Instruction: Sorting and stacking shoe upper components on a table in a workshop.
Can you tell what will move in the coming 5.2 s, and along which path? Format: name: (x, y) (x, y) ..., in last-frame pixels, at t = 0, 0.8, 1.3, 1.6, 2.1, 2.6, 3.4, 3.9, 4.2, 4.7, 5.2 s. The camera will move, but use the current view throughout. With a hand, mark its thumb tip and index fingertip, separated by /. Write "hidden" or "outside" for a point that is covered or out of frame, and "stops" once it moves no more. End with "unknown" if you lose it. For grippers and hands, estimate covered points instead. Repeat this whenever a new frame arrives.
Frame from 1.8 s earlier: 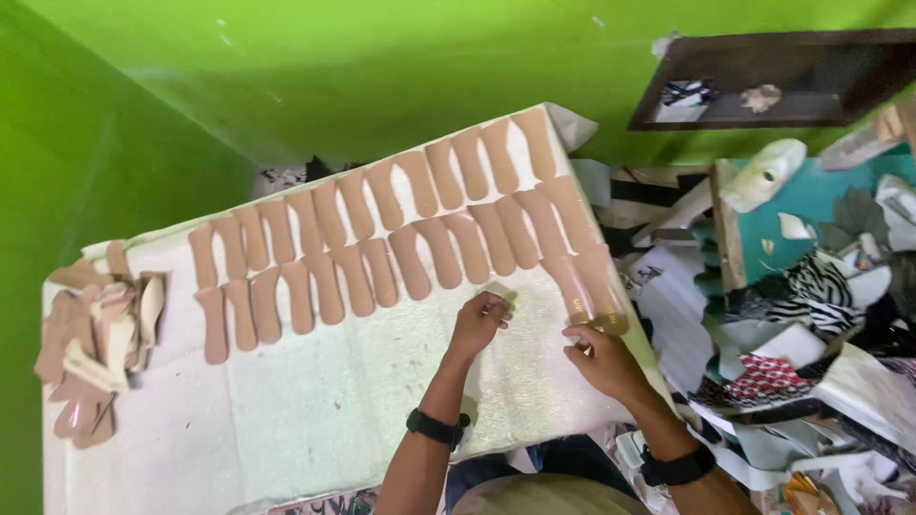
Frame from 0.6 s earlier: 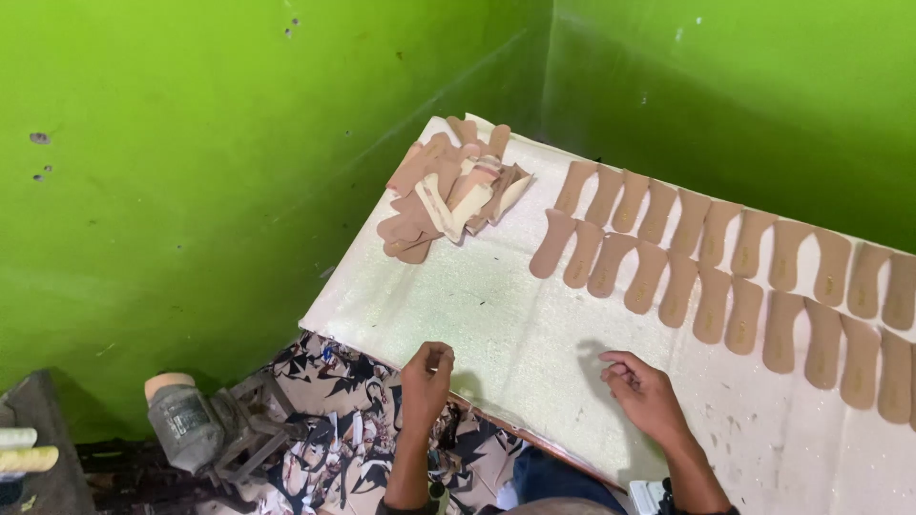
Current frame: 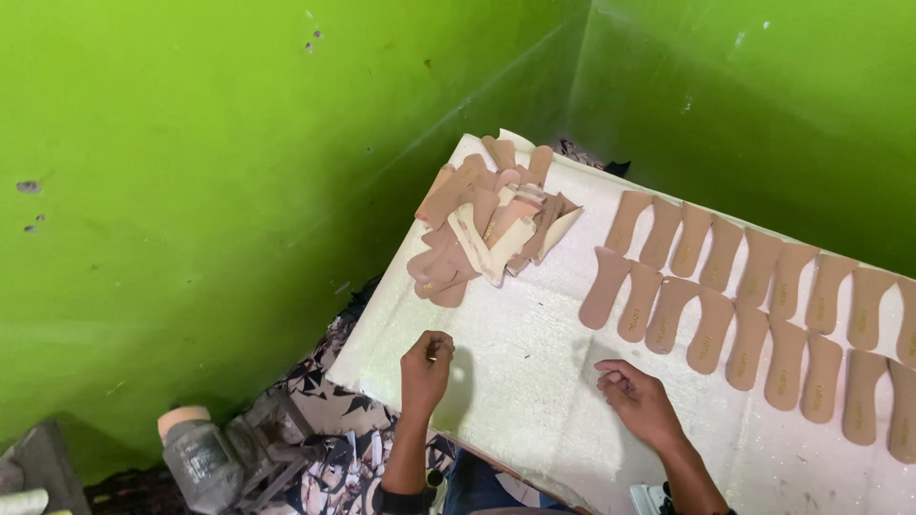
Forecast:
tan insole with cream backing: (511, 245) (511, 245) (499, 239) (502, 242) (505, 243) (514, 247) (514, 278) (515, 281) (522, 291) (523, 314) (518, 323)
tan insole with cream backing: (472, 243) (472, 243) (461, 237) (459, 232) (460, 231) (464, 242) (452, 240) (455, 246) (458, 260) (444, 288) (454, 297)
left hand: (445, 344)/(448, 342) (430, 270)/(432, 270) (461, 256)/(454, 246) (464, 240)/(439, 227) (467, 237)/(441, 230) (464, 247)/(449, 238) (452, 243)/(448, 240) (454, 250)/(454, 229) (460, 268)/(473, 253) (451, 269)/(459, 278) (455, 280)/(459, 282)
right hand: (607, 386)/(598, 370) (521, 316)/(518, 307) (485, 281)/(487, 275) (491, 273)/(499, 255) (489, 274)/(497, 265) (491, 264)/(491, 255) (500, 289)/(498, 266) (509, 260)/(513, 260) (516, 267)/(516, 265) (517, 290)/(515, 287) (515, 302)/(512, 300)

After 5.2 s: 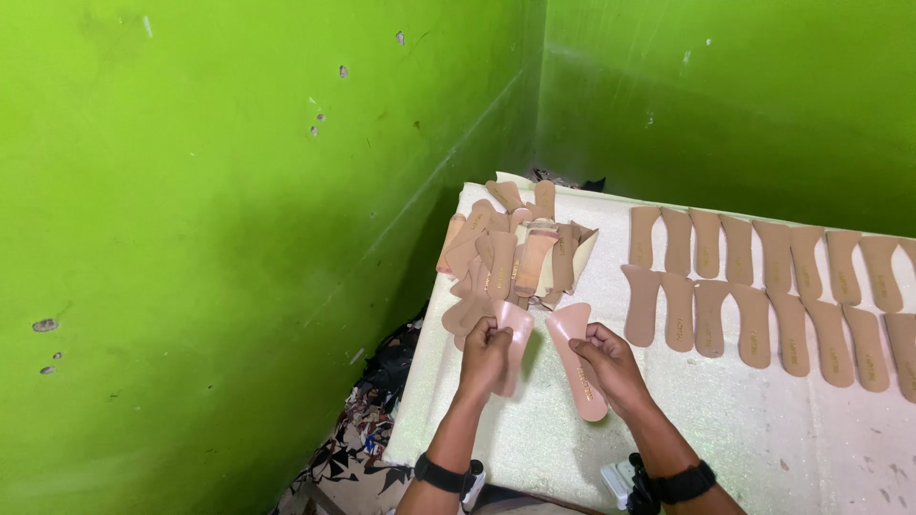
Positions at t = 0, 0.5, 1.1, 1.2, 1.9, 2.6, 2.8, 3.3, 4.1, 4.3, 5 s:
tan insole with cream backing: (577, 362) (557, 371) (581, 382) (585, 384) (627, 421) outside outside outside outside outside outside
tan insole with cream backing: (510, 346) (533, 379) (514, 381) (517, 385) (531, 395) stops
left hand: (508, 330)/(511, 330) (526, 350)/(507, 320) (514, 376)/(514, 363) (512, 377)/(511, 362) (599, 399)/(596, 398) outside outside outside outside outside outside
right hand: (575, 342)/(570, 340) (554, 357)/(554, 351) (583, 365)/(579, 364) (586, 370)/(583, 366) (629, 421)/(628, 409) outside outside outside outside outside outside

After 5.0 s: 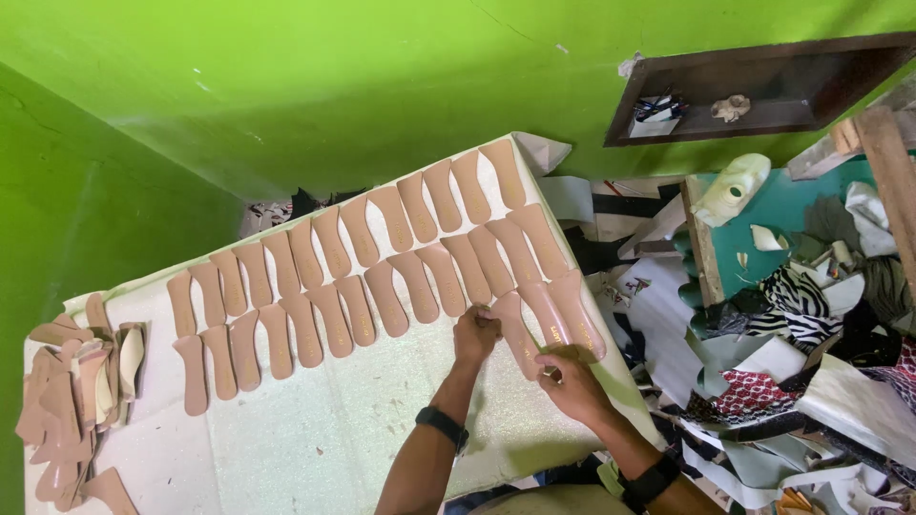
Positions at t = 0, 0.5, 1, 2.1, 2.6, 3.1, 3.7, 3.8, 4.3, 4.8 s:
left hand: (498, 321)/(492, 319) (501, 317)/(496, 316) (503, 316)/(497, 314) (506, 319)/(498, 319) (503, 323)/(496, 328) (319, 442)/(323, 439) outside outside outside outside
right hand: (539, 378)/(537, 359) (540, 374)/(539, 357) (542, 376)/(540, 358) (551, 386)/(551, 365) (545, 401)/(543, 373) (490, 411)/(487, 387) (326, 503)/(321, 487) outside/(276, 505) outside/(157, 505) (141, 498)/(156, 476)

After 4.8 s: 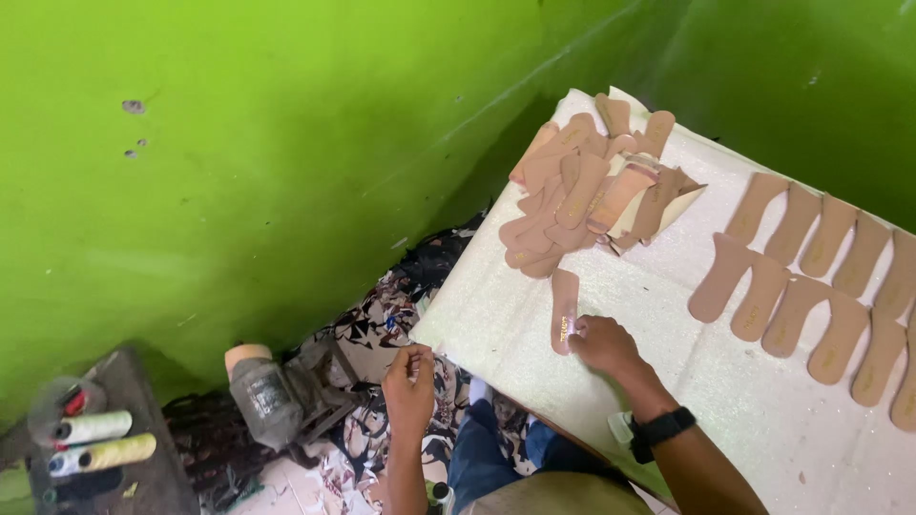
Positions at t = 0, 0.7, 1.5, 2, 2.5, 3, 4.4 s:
tan insole with cream backing: (564, 310) (553, 315) (504, 287) (496, 279) (529, 309) (640, 421) outside
left hand: (425, 356)/(426, 351) (456, 281)/(458, 277) (498, 249)/(511, 255) (479, 239)/(492, 234) (503, 271)/(510, 280) (620, 367)/(614, 374) outside
right hand: (571, 341)/(578, 330) (549, 329)/(564, 325) (501, 316)/(503, 305) (513, 323)/(513, 321) (552, 349)/(552, 346) (648, 468)/(647, 463) outside

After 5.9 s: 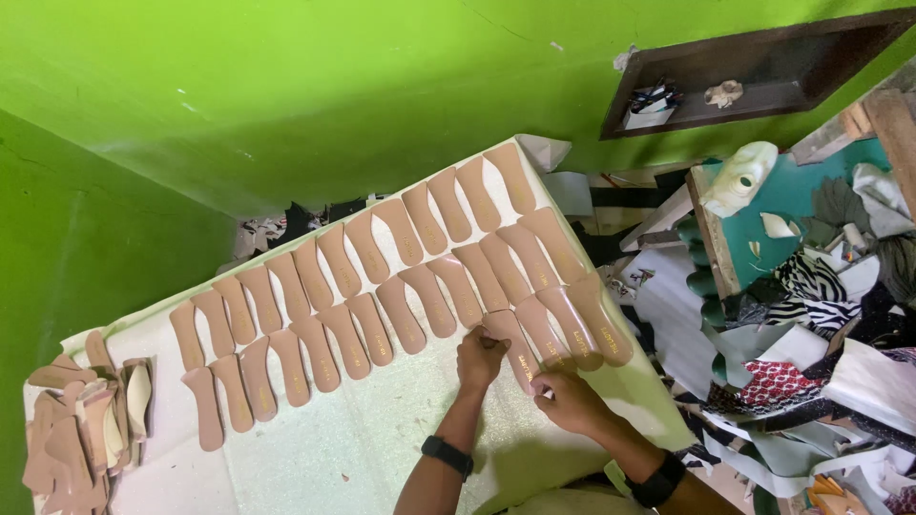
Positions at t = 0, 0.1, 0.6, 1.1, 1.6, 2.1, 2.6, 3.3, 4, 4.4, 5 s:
left hand: (507, 342)/(496, 340) (510, 342)/(498, 341) (509, 339)/(497, 338) (510, 338)/(497, 339) (511, 338)/(497, 338) (506, 335)/(494, 338) (482, 344)/(475, 344) (310, 507)/(314, 499) outside outside outside
right hand: (537, 398)/(536, 391) (537, 398)/(536, 389) (538, 395)/(537, 392) (541, 395)/(539, 387) (541, 398)/(540, 384) (543, 400)/(541, 384) (533, 403)/(532, 391) (462, 458)/(460, 438) outside outside (132, 487)/(133, 486)

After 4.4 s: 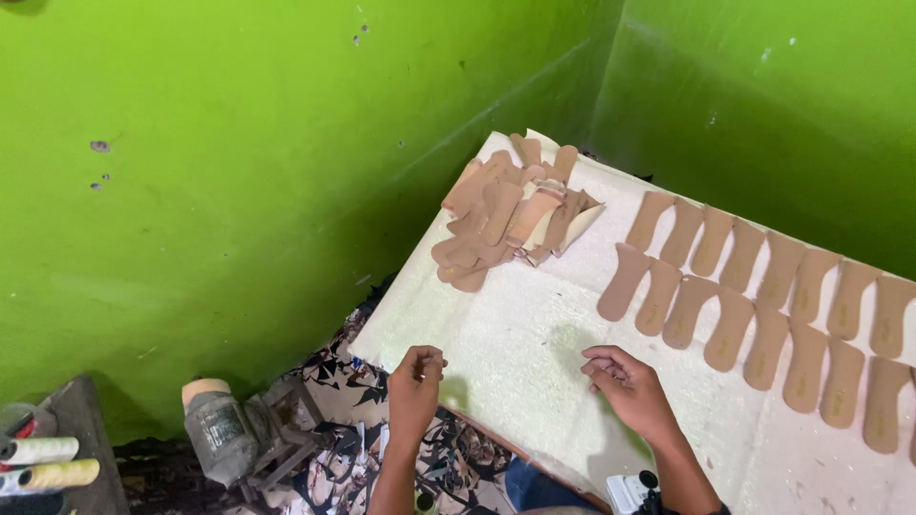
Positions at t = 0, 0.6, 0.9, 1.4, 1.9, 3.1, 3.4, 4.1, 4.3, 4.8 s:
tan insole with gold lettering: (499, 213) (499, 213) (499, 213) (487, 201) (506, 198) (557, 296) (640, 400) outside outside outside
left hand: (437, 360)/(439, 356) (444, 260)/(446, 256) (447, 250)/(445, 247) (441, 247)/(437, 239) (441, 245)/(436, 238) (557, 276)/(559, 274) (657, 358)/(661, 356) outside outside outside
right hand: (592, 371)/(584, 356) (551, 293)/(545, 291) (516, 254)/(514, 252) (476, 224)/(502, 224) (500, 227)/(504, 231) (551, 343)/(552, 341) (617, 436)/(620, 443) outside outside outside

